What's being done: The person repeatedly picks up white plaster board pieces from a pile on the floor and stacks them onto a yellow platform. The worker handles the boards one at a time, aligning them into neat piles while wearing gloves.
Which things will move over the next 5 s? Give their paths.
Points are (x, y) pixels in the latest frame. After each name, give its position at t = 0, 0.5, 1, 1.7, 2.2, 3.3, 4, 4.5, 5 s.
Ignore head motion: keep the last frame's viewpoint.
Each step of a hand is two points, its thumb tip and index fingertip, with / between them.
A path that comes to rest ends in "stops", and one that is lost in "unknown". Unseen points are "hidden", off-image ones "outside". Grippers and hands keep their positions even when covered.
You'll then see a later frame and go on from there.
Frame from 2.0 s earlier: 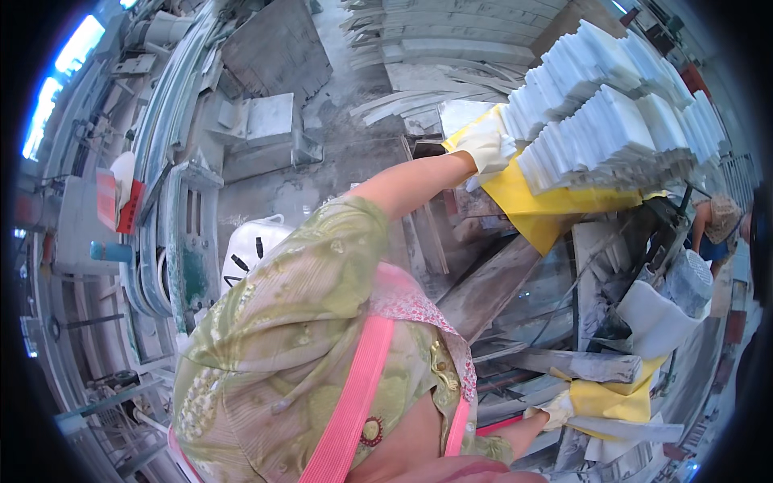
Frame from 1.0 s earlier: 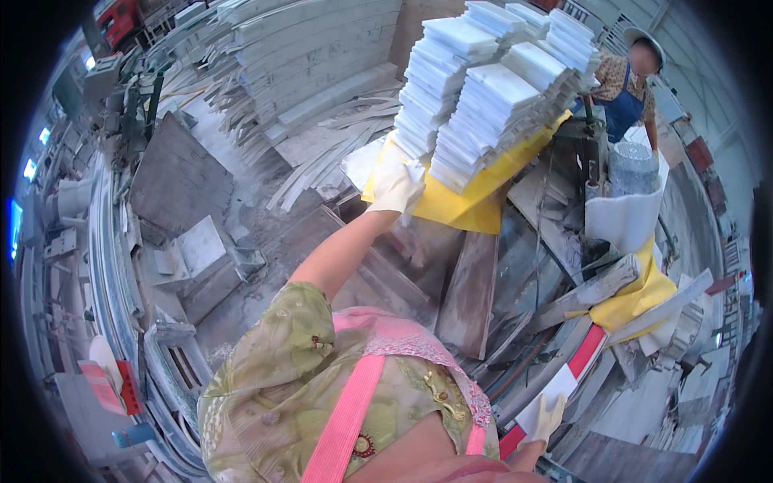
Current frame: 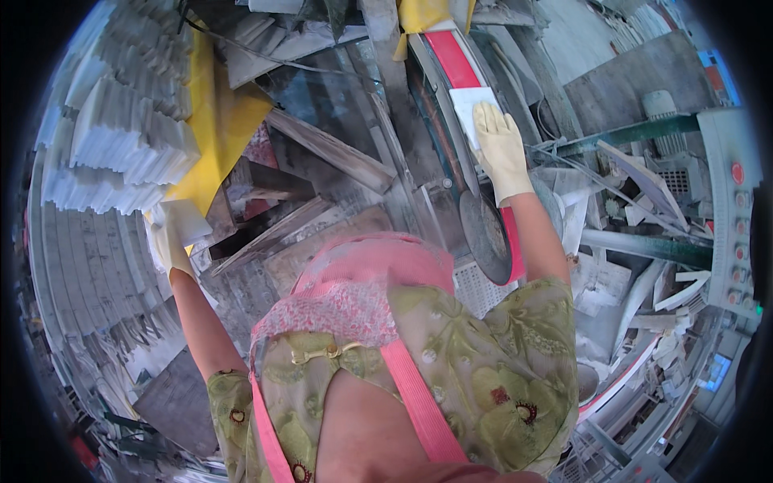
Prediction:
small stack of white square tiles: (185, 222) (186, 219) (187, 216) (186, 216) (187, 216) (171, 240) (156, 370) (166, 321) (159, 298)
white square tile: (477, 118) (473, 88) (197, 188) (197, 206) (192, 207) (162, 248) (153, 370) (163, 320) (156, 298)
left hand: (168, 206)/(164, 213) (174, 202)/(162, 202) (170, 202)/(182, 215) (188, 205)/(183, 214) (186, 202)/(180, 219) (158, 254)/(175, 248) (150, 375)/(157, 369) (161, 325)/(169, 325) (155, 303)/(160, 301)
right hand: (481, 144)/(479, 106) (472, 100)/(479, 87) (184, 199)/(190, 186) (229, 223)/(199, 183) (214, 222)/(175, 180) (188, 200)/(187, 186) (122, 263)/(121, 258) (159, 278)/(166, 275) (153, 294)/(160, 288)

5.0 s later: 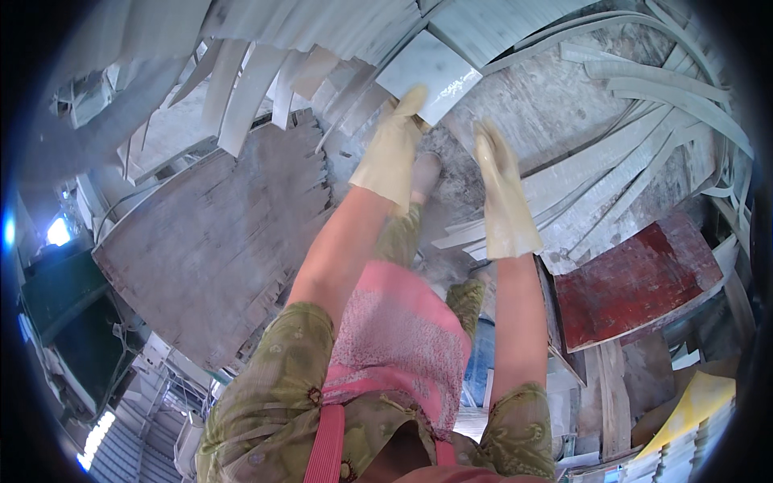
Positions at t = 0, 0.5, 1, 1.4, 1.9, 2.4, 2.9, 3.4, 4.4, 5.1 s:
small stack of white square tiles: (428, 78) (431, 71) (430, 72) (425, 74) (413, 63) (416, 64) (431, 69) (428, 68) (424, 62) (429, 71)
white square tile: (429, 76) (433, 68) (432, 69) (434, 73) (432, 77) (442, 84) (485, 127) (463, 99) (494, 213) (491, 248)
left hand: (419, 88)/(414, 75) (425, 84)/(419, 97) (437, 90)/(412, 68) (432, 88)/(417, 65) (397, 47)/(417, 68) (394, 56)/(406, 64) (389, 80)/(396, 79) (388, 120)/(406, 108) (459, 80)/(455, 87) (493, 247)/(480, 232)
right hand: (483, 141)/(483, 121) (461, 70)/(457, 68) (451, 73)/(448, 68) (421, 95)/(452, 38) (426, 101)/(440, 36) (445, 110)/(449, 46) (508, 108)/(486, 105) (487, 82)/(458, 76) (522, 213)/(488, 191) (469, 270)/(519, 224)

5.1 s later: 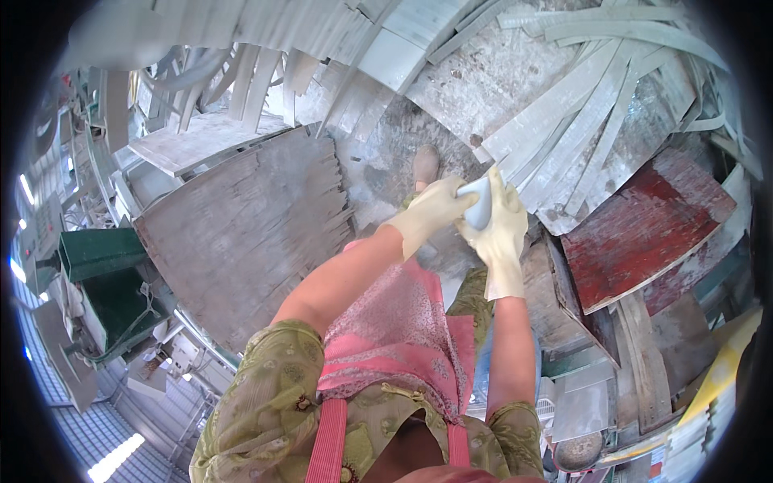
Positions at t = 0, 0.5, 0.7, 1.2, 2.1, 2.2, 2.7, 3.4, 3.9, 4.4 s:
white square tile: (476, 202) (460, 208) (466, 202) hidden hidden hidden hidden hidden hidden hidden
left hand: (475, 197)/(466, 192) (431, 203)/(441, 188) (421, 200)/(449, 172) unknown
right hand: (459, 225)/(497, 175) (479, 221)/(482, 198) (492, 205)/(495, 182) unknown

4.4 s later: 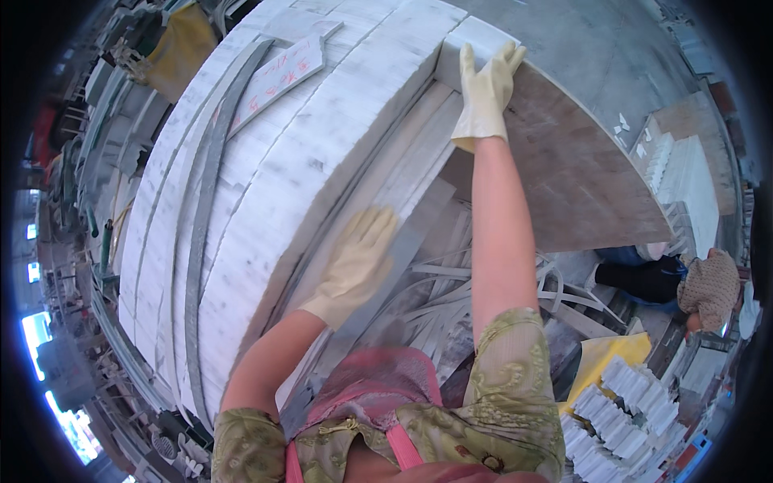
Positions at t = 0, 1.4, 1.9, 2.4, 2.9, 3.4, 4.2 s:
long white flexible strip: hidden hidden (440, 350) (440, 350) (440, 350) (461, 332) (477, 325)
long white flexible strip: hidden hidden hidden hidden hidden (460, 294) (454, 310)
thin white offcut strip: hidden hidden (435, 328) (435, 328) (442, 321) (460, 306) (460, 306)
left hand: (388, 257)/(393, 216) (399, 398)/(391, 388) (358, 368)/(351, 366) (378, 337)/(377, 324) (406, 319)/(400, 316) (451, 311)/(452, 293) (438, 322)/(429, 319)
right hand: (461, 46)/(511, 44) (393, 442)/(388, 444) (425, 455)/(416, 457) (426, 402)/(420, 399) (424, 366)/(418, 361) (430, 353)/(427, 351) (434, 356)/(431, 353)

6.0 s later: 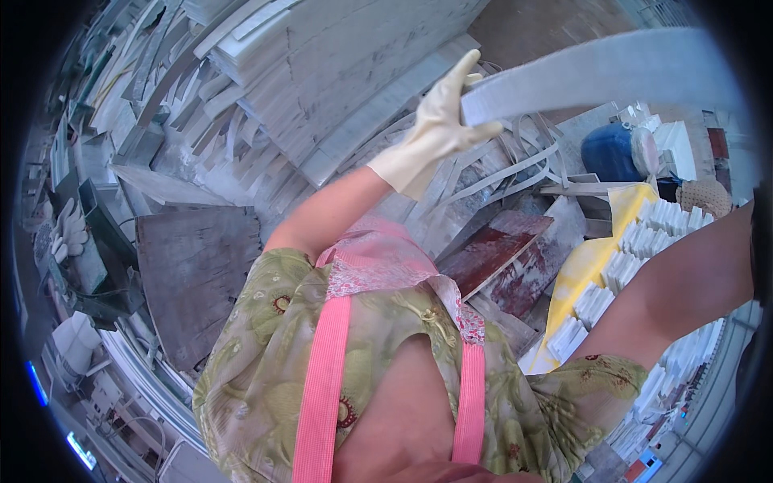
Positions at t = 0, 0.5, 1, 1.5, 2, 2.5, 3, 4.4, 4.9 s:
long white flexible strip: (604, 70) (446, 72) (393, 129) (398, 131) (387, 107) (375, 115) (372, 118) (392, 119) (397, 119)
long white flexible strip: (604, 75) (446, 74) (393, 130) (397, 133) (385, 108) (372, 117) stops
left hand: (495, 130)/(470, 58) (289, 179)/(281, 155) (294, 165)/(298, 186) (295, 197)/(291, 203) (303, 195)/(288, 191) (339, 154)/(326, 151) (331, 162)/(318, 159) (342, 147)/(330, 136) (338, 152)/(327, 147)

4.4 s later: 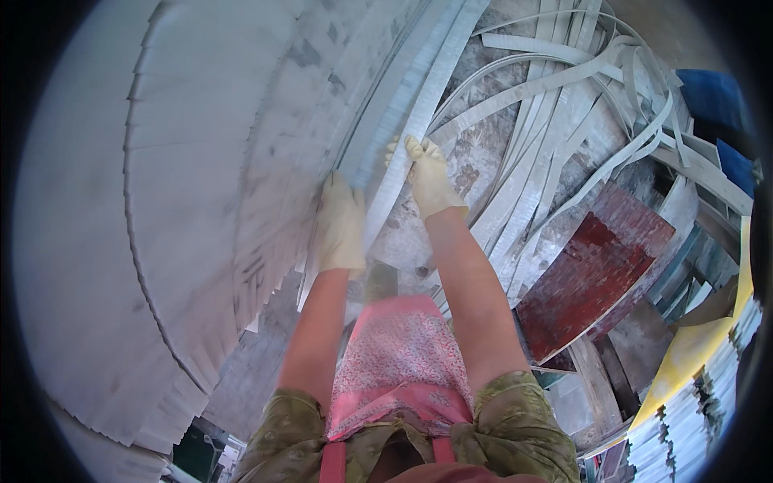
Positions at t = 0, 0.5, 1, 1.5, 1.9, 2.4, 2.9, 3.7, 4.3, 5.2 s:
long white flexible strip: (425, 106) (435, 99) (438, 91) (434, 86) (432, 84) (433, 79) (381, 169) (375, 175) (394, 144) (432, 60)
long white flexible strip: (384, 106) (391, 104) (401, 92) (402, 80) (399, 83) (401, 79) (345, 182) (345, 182) (362, 136) (402, 61)
left hand: (357, 187)/(332, 172) (355, 187)/(336, 181) (365, 168)/(347, 164) (373, 149)/(350, 150) (372, 149)/(350, 148) (369, 145)/(352, 146) (350, 272)/(348, 265) (357, 277)/(350, 267) (387, 155)/(369, 132) (377, 166)/(368, 138)
right hand: (408, 136)/(397, 138) (413, 143)/(402, 144) (411, 142)/(399, 145) (410, 135)/(401, 136) (409, 130)/(398, 133) (406, 125)/(396, 128) (405, 116)/(405, 125) (403, 118)/(414, 131) (400, 132)/(392, 87) (392, 131)/(389, 91)

